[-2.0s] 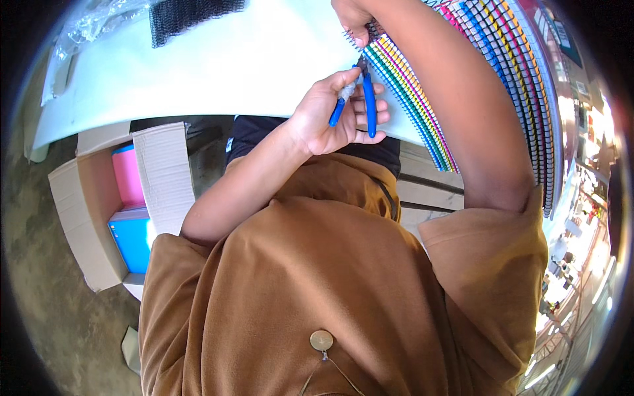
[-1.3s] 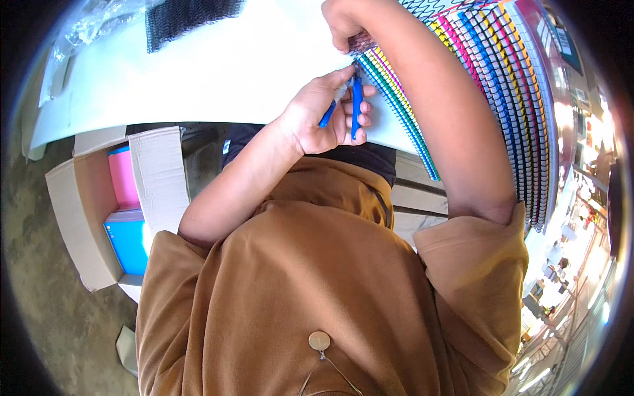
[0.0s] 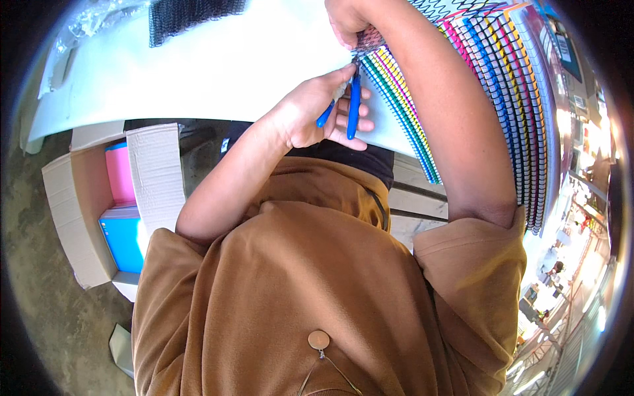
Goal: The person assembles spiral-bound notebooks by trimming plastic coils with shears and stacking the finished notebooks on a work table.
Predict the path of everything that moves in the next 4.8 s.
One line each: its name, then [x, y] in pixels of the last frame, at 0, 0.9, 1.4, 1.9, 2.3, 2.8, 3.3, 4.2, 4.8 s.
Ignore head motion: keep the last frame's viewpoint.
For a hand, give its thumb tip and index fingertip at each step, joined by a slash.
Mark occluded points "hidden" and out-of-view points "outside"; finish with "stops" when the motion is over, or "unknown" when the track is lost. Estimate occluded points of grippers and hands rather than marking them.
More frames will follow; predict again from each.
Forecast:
blue-handled cutters: [347, 93] [354, 91] [361, 94] [360, 94] [366, 96] [362, 95] [375, 100] [379, 91] [386, 88]
bunch of black coil offcuts: [367, 40] [369, 39] [379, 33] [384, 32] [383, 31] [383, 28] [400, 22] hidden hidden
left hand: [349, 65]/[370, 100] [359, 63]/[378, 96] [364, 63]/[386, 97] [364, 65]/[380, 98] [366, 60]/[391, 98] [367, 65]/[388, 100] [377, 63]/[400, 103] [381, 53]/[406, 91] [382, 45]/[418, 89]
right hand: [352, 46]/[361, 47] [353, 42]/[354, 42] [368, 44]/[374, 45] [366, 37]/[365, 42] [364, 34]/[359, 38] [361, 32]/[361, 33] [382, 38]/[388, 39] unknown

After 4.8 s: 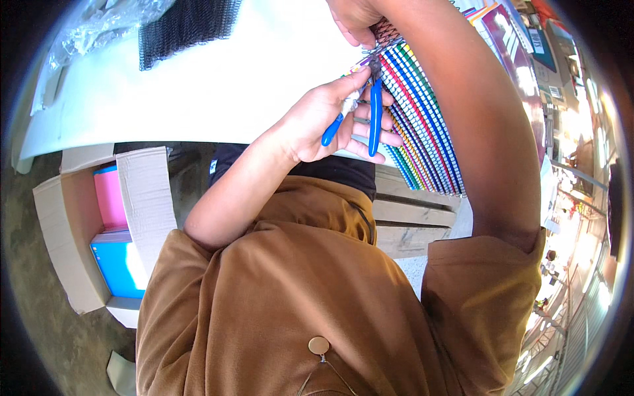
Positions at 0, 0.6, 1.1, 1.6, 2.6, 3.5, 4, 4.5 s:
blue-handled cutters: [364, 104] [357, 104] [367, 105] [374, 109] [375, 95] [390, 101] [385, 93] [394, 103]
left hand: [358, 64]/[394, 102] [361, 67]/[381, 103] [370, 68]/[396, 102] [375, 69]/[402, 107] [377, 59]/[404, 97] [391, 61]/[422, 101] [386, 49]/[412, 93] [396, 60]/[422, 105]

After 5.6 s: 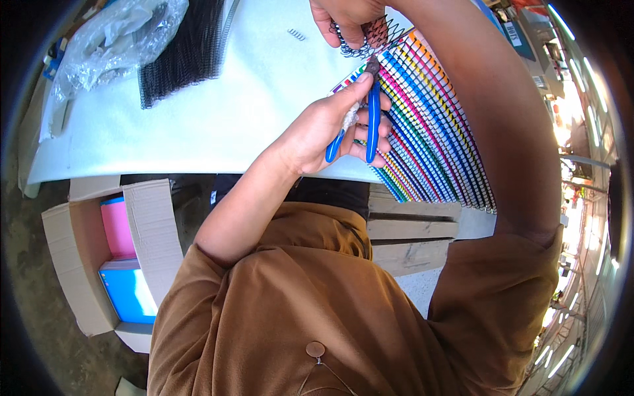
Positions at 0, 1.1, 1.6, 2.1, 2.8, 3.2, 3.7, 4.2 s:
blue-handled cutters: [363, 109] [348, 116] [347, 116] [351, 94] [347, 93] [334, 120] [335, 104] [326, 126]
bunch of black coil offcuts: hidden [373, 34] [374, 33] [373, 35] [352, 49] stops
left hand: [364, 72]/[388, 106] [333, 80]/[384, 111] [348, 89]/[368, 116] [364, 104]/[338, 101] [351, 97]/[353, 116] [327, 90]/[370, 117] [346, 108]/[330, 111] [311, 97]/[358, 120]

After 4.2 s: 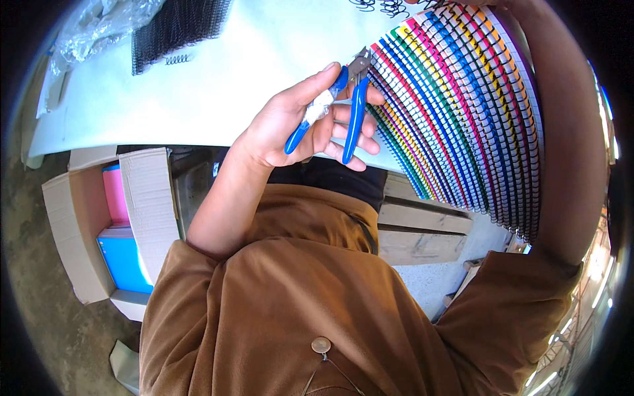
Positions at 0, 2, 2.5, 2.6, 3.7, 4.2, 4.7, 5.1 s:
blue-handled cutters: [342, 99] [325, 115] [322, 110] [323, 111] [316, 108] [313, 107] [309, 104] [315, 105]
left hand: [325, 61]/[383, 96] [320, 82]/[361, 114] [324, 79]/[347, 106] [319, 78]/[352, 106] [316, 75]/[345, 108] [314, 69]/[347, 106] [312, 65]/[345, 100] [309, 71]/[348, 103]
right hand: outside outside [370, 4]/outside [369, 4]/outside [381, 16]/outside [386, 16]/outside [393, 20]/[374, 1] [396, 20]/[377, 1]

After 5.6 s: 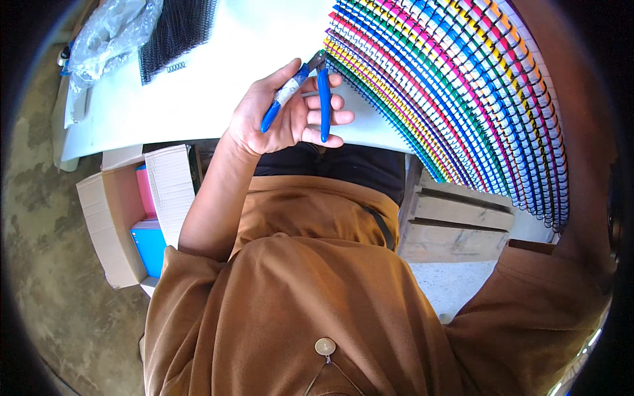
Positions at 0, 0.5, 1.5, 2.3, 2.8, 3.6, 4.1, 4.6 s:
blue-handled cutters: [309, 89] [310, 92] [298, 90] [305, 95] [316, 94] [299, 87] [294, 95] [335, 54]
left hand: [293, 59]/[342, 79] [296, 61]/[335, 88] [294, 59]/[334, 82] [291, 67]/[337, 85] [300, 72]/[340, 74] [295, 56]/[331, 89] [306, 71]/[306, 99] [318, 48]/[334, 48]

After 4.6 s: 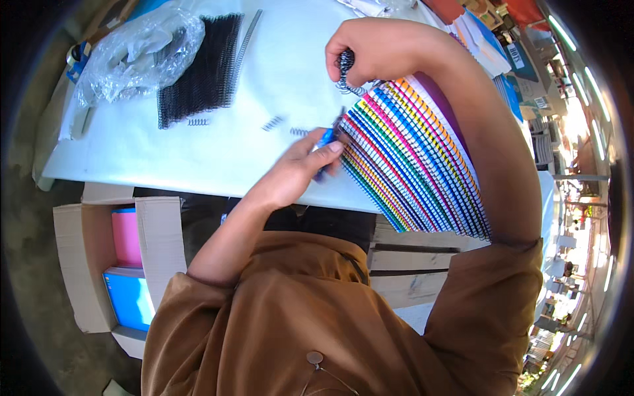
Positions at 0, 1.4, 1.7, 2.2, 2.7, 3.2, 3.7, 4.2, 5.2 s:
blue-handled cutters: [329, 139] [286, 131] [276, 128] [267, 139] [256, 145] [256, 145] [256, 145] [262, 130] [367, 146]
bunch of black coil offcuts: [346, 65] hidden hidden [289, 110] [291, 192] [301, 136] hidden hidden hidden
left hand: [332, 141]/[336, 139] [266, 139]/[270, 121] [273, 145]/[273, 123] [258, 140]/[255, 129] [241, 131]/[238, 122] [188, 87]/[185, 79] [149, 93]/[144, 82] [257, 145]/[248, 123] [358, 116]/[402, 141]
right hand: [354, 83]/[342, 76] [308, 101]/[303, 99] [313, 114]/[309, 108] [293, 124]/[283, 113] [276, 201]/[280, 192] [272, 126]/[283, 124] [136, 29]/[162, 15] [244, 39]/[298, 19] [359, 77]/[351, 75]

